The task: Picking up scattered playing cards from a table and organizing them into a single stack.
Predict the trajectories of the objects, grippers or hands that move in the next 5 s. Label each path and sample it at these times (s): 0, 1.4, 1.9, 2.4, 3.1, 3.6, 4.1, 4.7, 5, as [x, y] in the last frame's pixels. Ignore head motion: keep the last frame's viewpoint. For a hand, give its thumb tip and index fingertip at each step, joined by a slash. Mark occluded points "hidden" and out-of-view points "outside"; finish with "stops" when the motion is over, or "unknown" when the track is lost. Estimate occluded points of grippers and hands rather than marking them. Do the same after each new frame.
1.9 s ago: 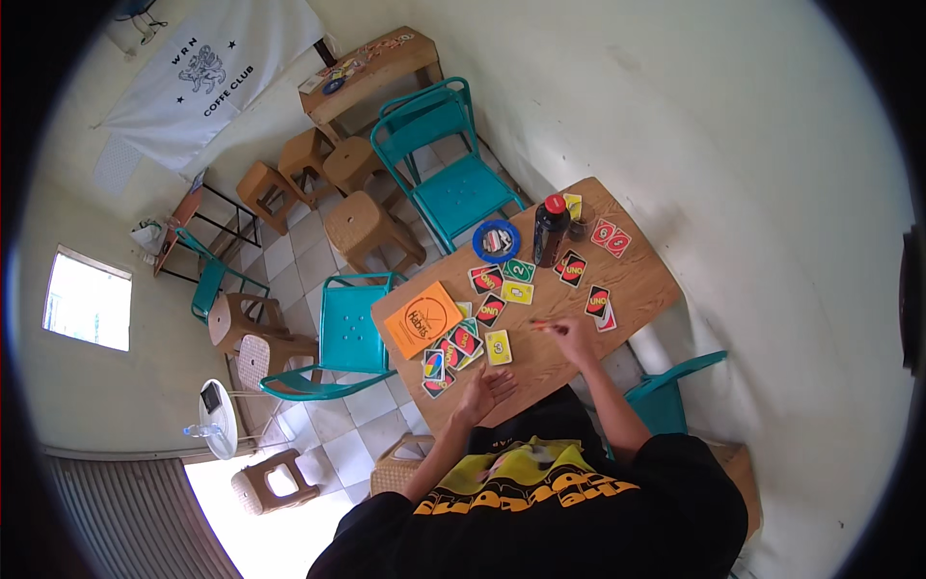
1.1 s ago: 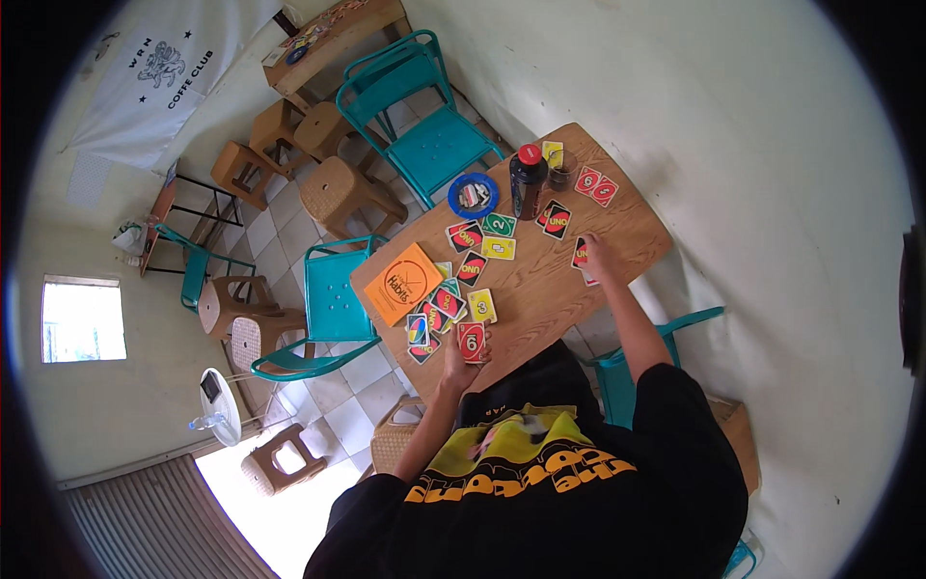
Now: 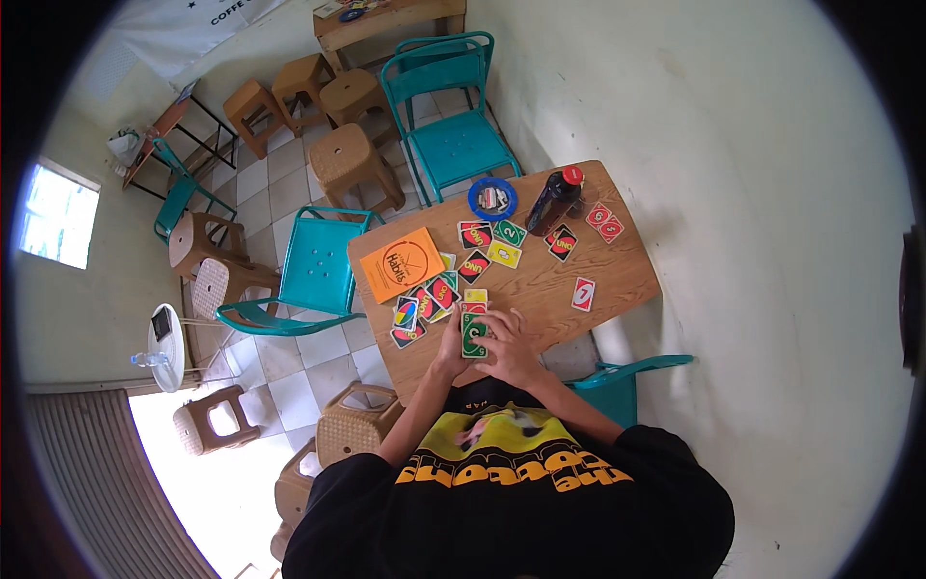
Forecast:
green 5 UNO card: [475, 334] [475, 305] stops
red 7 UNO card: [583, 294] [583, 294] [588, 287] [582, 283] [537, 276] [526, 283] [502, 302] hidden hidden
red number UNO card: [611, 229] [611, 229] [611, 229] [611, 229] [609, 229] [591, 256] [534, 284] [468, 333] [459, 337]
left hand: [456, 304]/[488, 307] [431, 343]/[460, 350] [458, 322]/[483, 338] [527, 286]/[527, 298] [520, 264]/[533, 277] [501, 265]/[528, 283] [488, 280]/[511, 299] [444, 306]/[477, 309] [437, 317]/[464, 316]
right hand: [478, 360]/[475, 343] [478, 325]/[474, 300] [562, 297]/[582, 285] [573, 289]/[572, 293] [598, 237]/[612, 225] [595, 255]/[597, 251] [534, 281]/[533, 274] [468, 353]/[466, 327] [462, 356]/[457, 327]

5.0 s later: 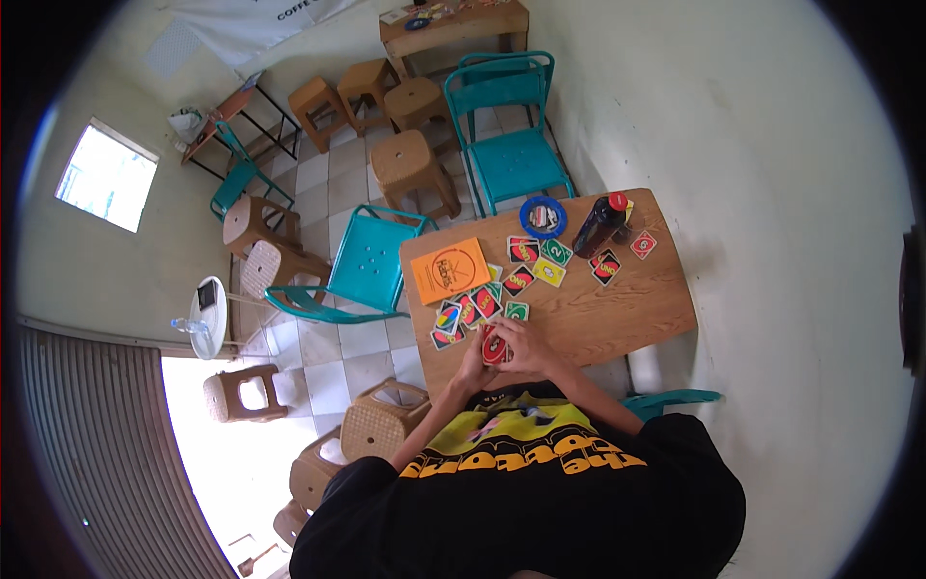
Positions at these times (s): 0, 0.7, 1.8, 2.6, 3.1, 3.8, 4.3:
stack of UNO cards: [517, 313] [517, 313] [512, 325] [488, 338] [495, 341] [499, 353] [519, 351]
red number UNO card: [495, 346] [496, 347] [512, 325] [489, 338] [495, 341] [499, 353] [519, 351]
left hand: [476, 325]/[502, 328] [480, 325]/[504, 331] [458, 347]/[471, 353] [481, 319]/[497, 320] [481, 318]/[498, 319] [482, 320]/[507, 334] [500, 324]/[515, 342]
right hand: [495, 365]/[494, 336] [500, 368]/[497, 338] [514, 343]/[521, 307] [484, 358]/[489, 311] [492, 364]/[497, 334] [499, 376]/[496, 343] [510, 377]/[515, 345]

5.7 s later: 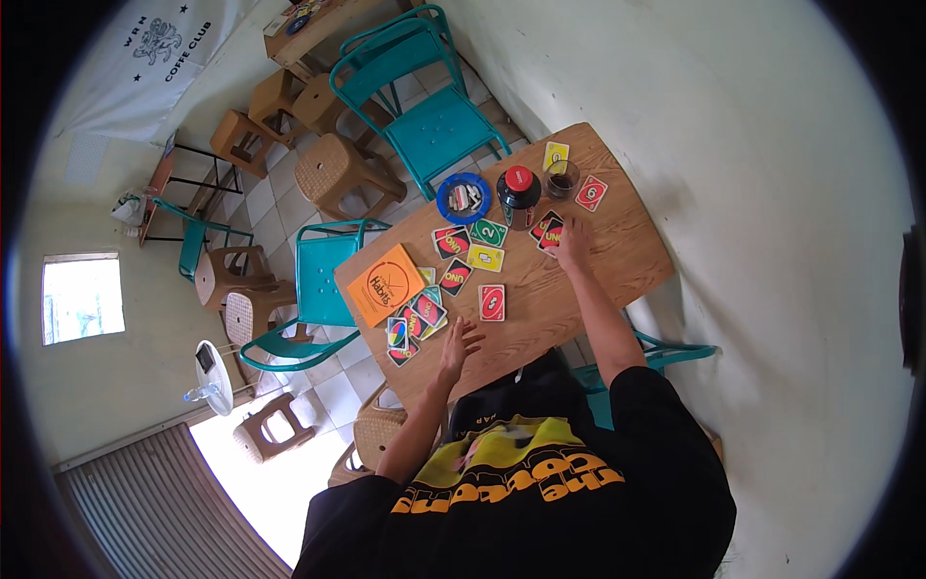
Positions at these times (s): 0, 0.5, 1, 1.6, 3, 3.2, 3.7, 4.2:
yellow UNO card with black back: [553, 237] [523, 289] [471, 327] [462, 337] hidden hidden hidden hidden
yellow 5 UNO card with black back: [540, 229] [540, 229] [553, 226] [552, 243] [475, 339] [482, 343] [491, 301] [491, 297]
left hand: [459, 316]/[469, 321] [477, 299]/[507, 309] [458, 307]/[482, 305] [446, 317]/[478, 316] [454, 319]/[489, 325] [460, 322]/[494, 327] [449, 338]/[478, 342] [448, 328]/[479, 334]
right hand: [549, 248]/[564, 219] [523, 296]/[523, 290] [539, 237]/[553, 221] [551, 238]/[564, 234] [483, 363]/[477, 338] [486, 364]/[481, 339] [496, 319]/[494, 298] [517, 280]/[526, 261]

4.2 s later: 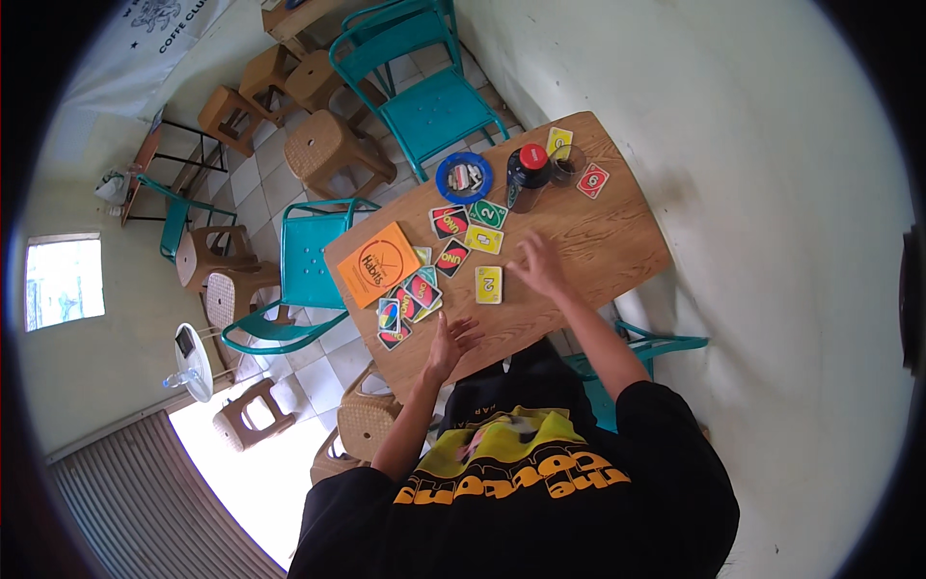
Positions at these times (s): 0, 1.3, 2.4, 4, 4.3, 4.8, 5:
small bunch of UNO cards topped by a red 6: [593, 181] [550, 253] [516, 270] [490, 285] stops
blue 5 UNO card: hidden [530, 276] [558, 240] stops
left hand: [441, 312]/[472, 318] [502, 262]/[526, 270] [480, 277]/[499, 277] [460, 305]/[484, 311] [459, 306]/[484, 310] [462, 298]/[488, 303] [466, 292]/[493, 297]
right hand: [512, 264]/[522, 245] [552, 255]/[554, 250] [528, 255]/[525, 250] [491, 306]/[489, 280] [489, 306]/[482, 277] [548, 248]/[561, 222] [553, 254]/[564, 220]

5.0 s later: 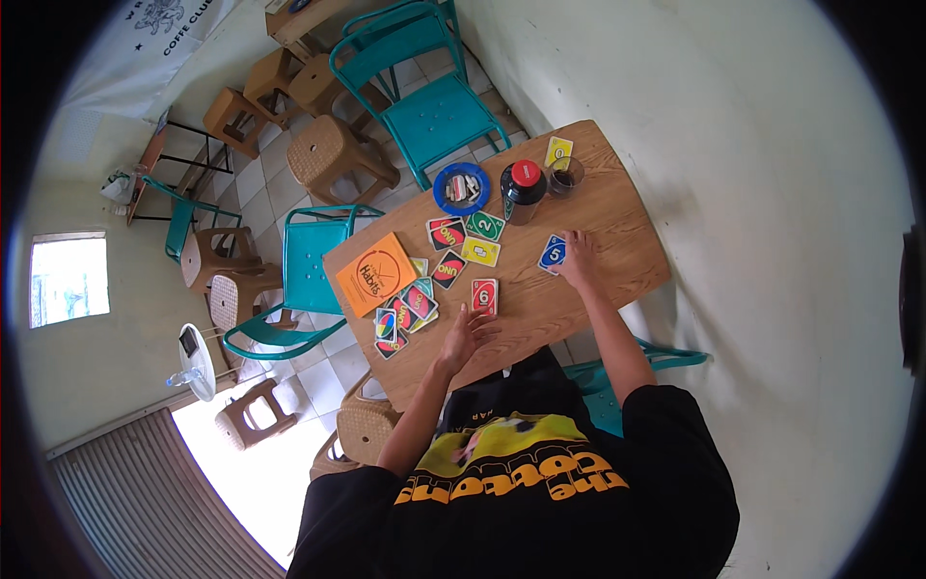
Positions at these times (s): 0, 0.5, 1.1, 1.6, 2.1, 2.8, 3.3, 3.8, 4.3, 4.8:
small bunch of UNO cards topped by a yellow 0: [558, 152] [558, 152] [558, 152] [560, 152] [592, 155] [496, 336] [475, 333] [479, 308] [481, 296] [482, 296]
left hand: [462, 304]/[490, 309] [479, 293]/[503, 301] [475, 289]/[498, 299] [452, 297]/[477, 302] [453, 294]/[479, 300] [479, 315]/[511, 325] [464, 314]/[490, 316] [464, 307]/[478, 308] [471, 307]/[463, 284] [485, 313]/[469, 274]
right hand: [553, 266]/[564, 231] [549, 267]/[562, 238] [586, 166]/[590, 162] [556, 169]/[568, 140] [590, 163]/[602, 149] [498, 338]/[506, 311] [481, 353]/[475, 331] [492, 332]/[484, 309] [489, 309]/[500, 273] [495, 312]/[508, 278]

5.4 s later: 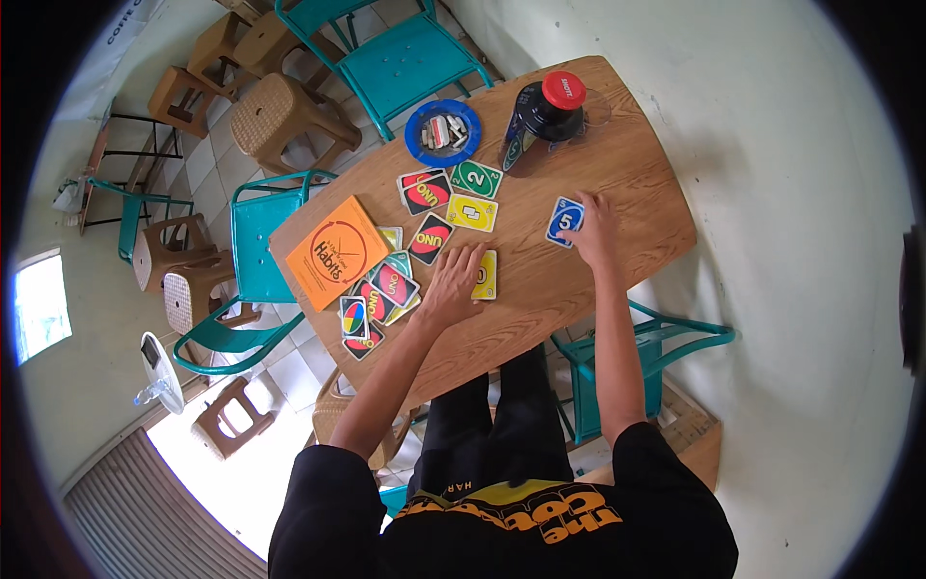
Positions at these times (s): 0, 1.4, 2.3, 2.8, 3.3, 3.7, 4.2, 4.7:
blue 5 UNO card: [566, 221] [417, 303] hidden hidden hidden hidden hidden hidden
yellow draw-two UNO card: [472, 213] [476, 218] [450, 296] [460, 301] [471, 297] [479, 273] [475, 280] [473, 285]
left hand: [482, 302]/[486, 243] [387, 289]/[432, 279] [423, 272]/[466, 270] [434, 277]/[470, 278] [433, 289]/[474, 295] [419, 292]/[467, 300] [405, 288]/[454, 290] [401, 284]/[442, 283]
right hand: [564, 231]/[581, 191] [477, 218]/[480, 204] [463, 295]/[475, 270] [479, 329]/[465, 303] [484, 323]/[478, 294] [490, 298]/[482, 269] [487, 299]/[475, 241] [487, 305]/[477, 252]

